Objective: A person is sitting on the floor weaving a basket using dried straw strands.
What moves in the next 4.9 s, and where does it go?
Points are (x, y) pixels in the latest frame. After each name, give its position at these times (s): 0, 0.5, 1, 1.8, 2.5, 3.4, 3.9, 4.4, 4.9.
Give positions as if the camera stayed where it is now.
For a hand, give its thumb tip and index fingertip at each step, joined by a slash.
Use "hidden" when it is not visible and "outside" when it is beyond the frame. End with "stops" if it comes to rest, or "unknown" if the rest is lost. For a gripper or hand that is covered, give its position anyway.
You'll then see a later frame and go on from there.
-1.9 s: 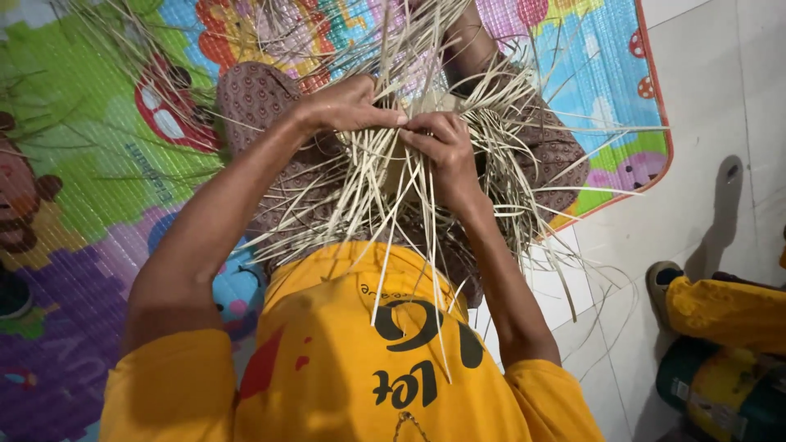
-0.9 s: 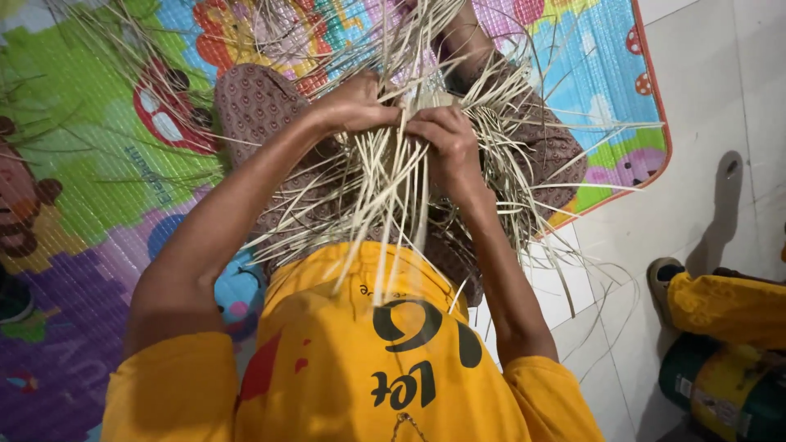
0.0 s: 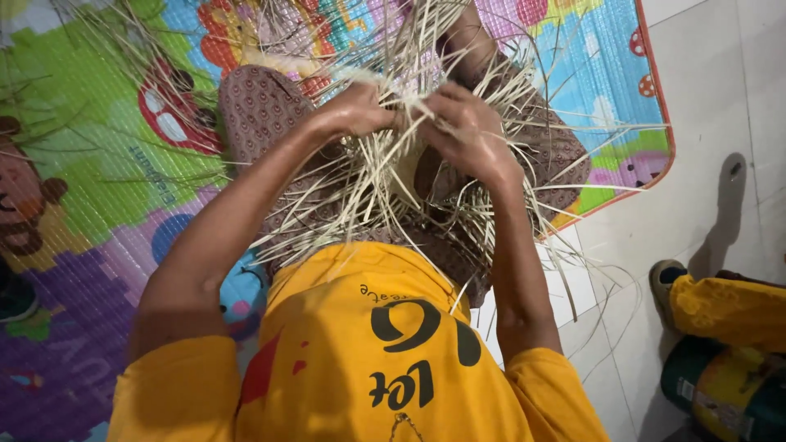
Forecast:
left hand: (401, 123)/(384, 105) (399, 126)/(376, 90) (407, 115)/(393, 91) (406, 118)/(384, 110) (417, 119)/(388, 100) (403, 127)/(391, 116) (399, 122)/(398, 99) (404, 127)/(407, 114) (411, 117)/(402, 107)
right hand: (419, 118)/(418, 120) (412, 109)/(413, 111) (416, 112)/(417, 110) (412, 140)/(407, 138) (429, 117)/(431, 102) (442, 101)/(437, 97) (424, 138)/(422, 135) (447, 116)/(446, 100) (458, 154)/(468, 139)

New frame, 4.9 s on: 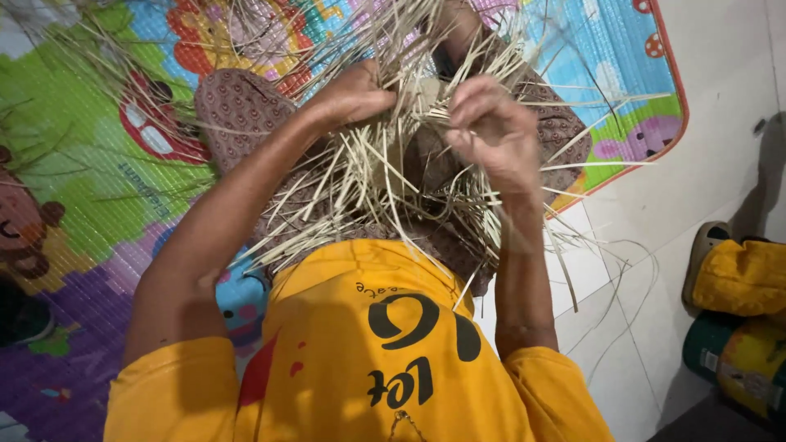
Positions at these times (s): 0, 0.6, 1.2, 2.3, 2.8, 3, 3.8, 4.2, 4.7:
left hand: (395, 106)/(386, 97) (390, 114)/(383, 101) (386, 118)/(386, 83) (407, 121)/(393, 89) (381, 122)/(385, 97) (390, 122)/(394, 105) (385, 121)/(390, 92) (389, 117)/(387, 80) (380, 123)/(390, 89)
right hand: (438, 141)/(448, 125) (427, 118)/(427, 116) (425, 97)/(433, 90) (438, 117)/(435, 111) (431, 100)/(429, 96) (433, 104)/(435, 100) (422, 101)/(422, 101) (423, 131)/(423, 133) (429, 116)/(428, 112)

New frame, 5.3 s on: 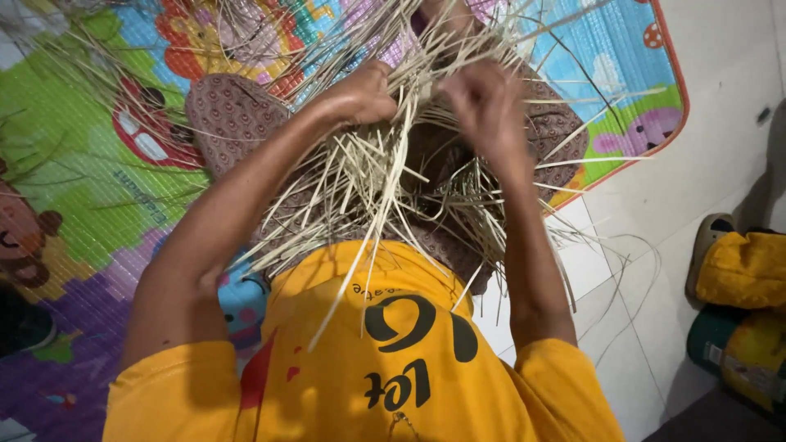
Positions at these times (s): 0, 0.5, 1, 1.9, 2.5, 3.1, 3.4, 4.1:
partly woven straw basket: (422, 139) (422, 140) (421, 138) (418, 137) (411, 137) (409, 135) (407, 135) (423, 138)
left hand: (378, 116)/(389, 89) (376, 118)/(386, 78) (377, 113)/(384, 83) (397, 46)/(412, 50) (282, 31)/(315, 35) (361, 108)/(320, 102) (365, 115)/(335, 89) (369, 113)/(350, 111)
right hand: (452, 72)/(454, 89) (425, 107)/(424, 96) (453, 64)/(450, 57) (396, 147)/(377, 131) (423, 224)/(412, 216) (391, 150)/(384, 124) (387, 153)/(384, 134) (375, 166)/(379, 140)

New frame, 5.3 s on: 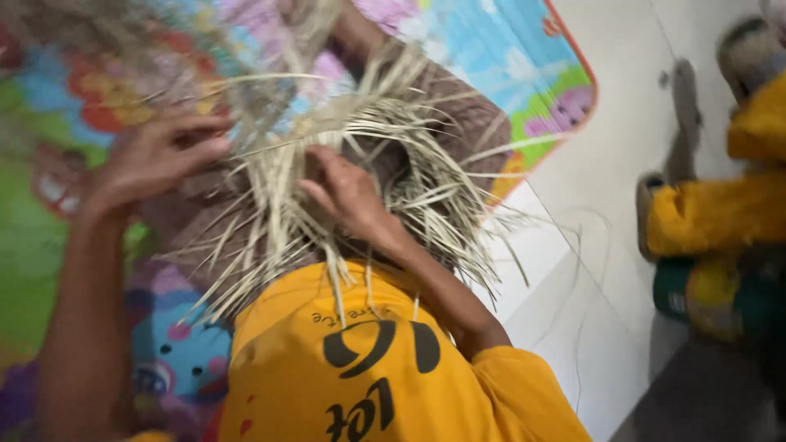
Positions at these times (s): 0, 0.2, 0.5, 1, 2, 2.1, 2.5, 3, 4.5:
partly woven straw basket: (350, 162) (339, 164) (330, 162) (334, 162) (328, 162) stops
left hand: (221, 148)/(224, 124) (232, 151)/(217, 139) (252, 154)/(239, 148) (262, 155)/(247, 149) (245, 156)/(239, 154) (260, 154)/(250, 152) (266, 152)/(255, 154) (244, 172)/(231, 153) (280, 145)/(277, 142)
right hand: (302, 181)/(307, 146) (299, 191)/(305, 160) (299, 195)/(298, 176) (302, 197)/(298, 177) (315, 178)/(312, 167) (312, 180)/(308, 168) (310, 181)/(304, 164) (309, 154)/(299, 150) (291, 146)/(290, 143)

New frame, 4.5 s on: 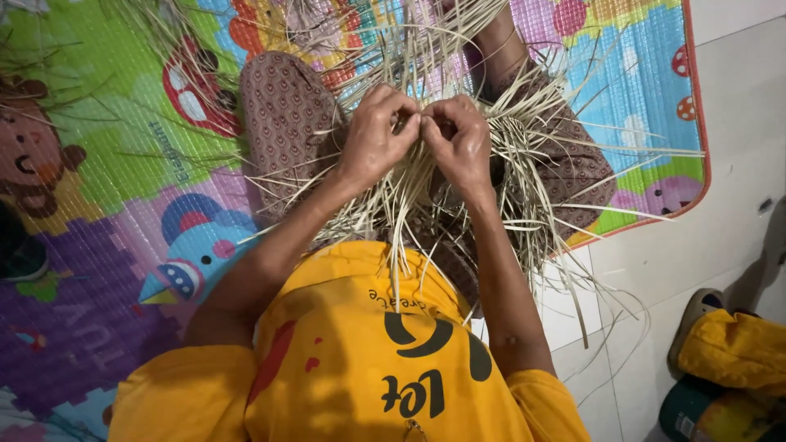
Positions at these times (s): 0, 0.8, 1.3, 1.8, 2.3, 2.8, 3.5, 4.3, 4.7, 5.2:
left hand: (414, 118)/(414, 114) (338, 52)/(338, 45) (422, 121)/(425, 109) (425, 121)/(424, 119) (424, 124)/(426, 123) (402, 123)/(399, 123) (385, 100)/(348, 78) (403, 110)/(377, 117) (418, 126)/(402, 118) (417, 119)/(382, 114)
right hand: (425, 122)/(426, 119) (429, 120)/(432, 123) (438, 121)/(437, 117) (443, 116)/(445, 112) (482, 73)/(483, 76) (561, 58)/(582, 37) (449, 175)/(448, 169) (416, 193)/(412, 177) (415, 191)/(413, 172) (424, 168)/(437, 151)

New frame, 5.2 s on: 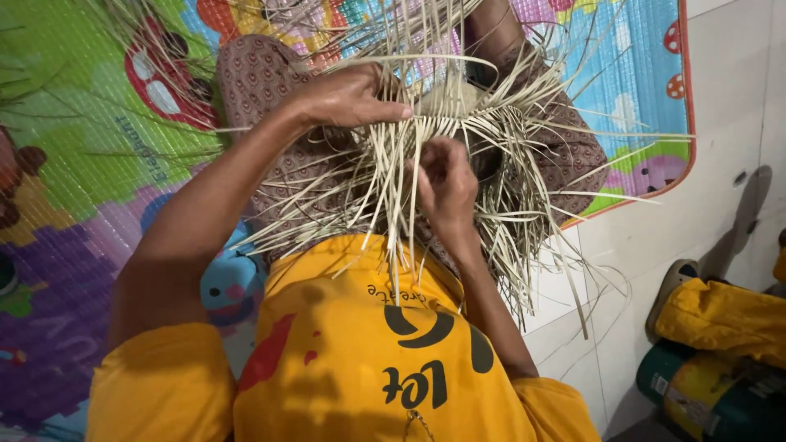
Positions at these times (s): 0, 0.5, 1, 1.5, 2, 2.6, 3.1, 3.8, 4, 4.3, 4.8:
left hand: (407, 108)/(370, 103) (414, 117)/(398, 74) (409, 112)/(390, 100) (403, 113)/(399, 112) (415, 102)/(403, 105) (424, 107)/(393, 110) (417, 110)/(394, 119) (405, 105)/(378, 108) (403, 106)/(363, 94) (403, 110)/(375, 109) (389, 108)/(369, 94)
right hand: (415, 160)/(429, 142) (423, 116)/(426, 103) (416, 131)/(417, 132) (425, 83)/(432, 81) (424, 123)/(422, 130) (435, 111)/(434, 115) (450, 76)/(442, 79) (425, 168)/(420, 155) (414, 143)/(413, 125) (418, 131)/(426, 103) (412, 116)/(414, 113)

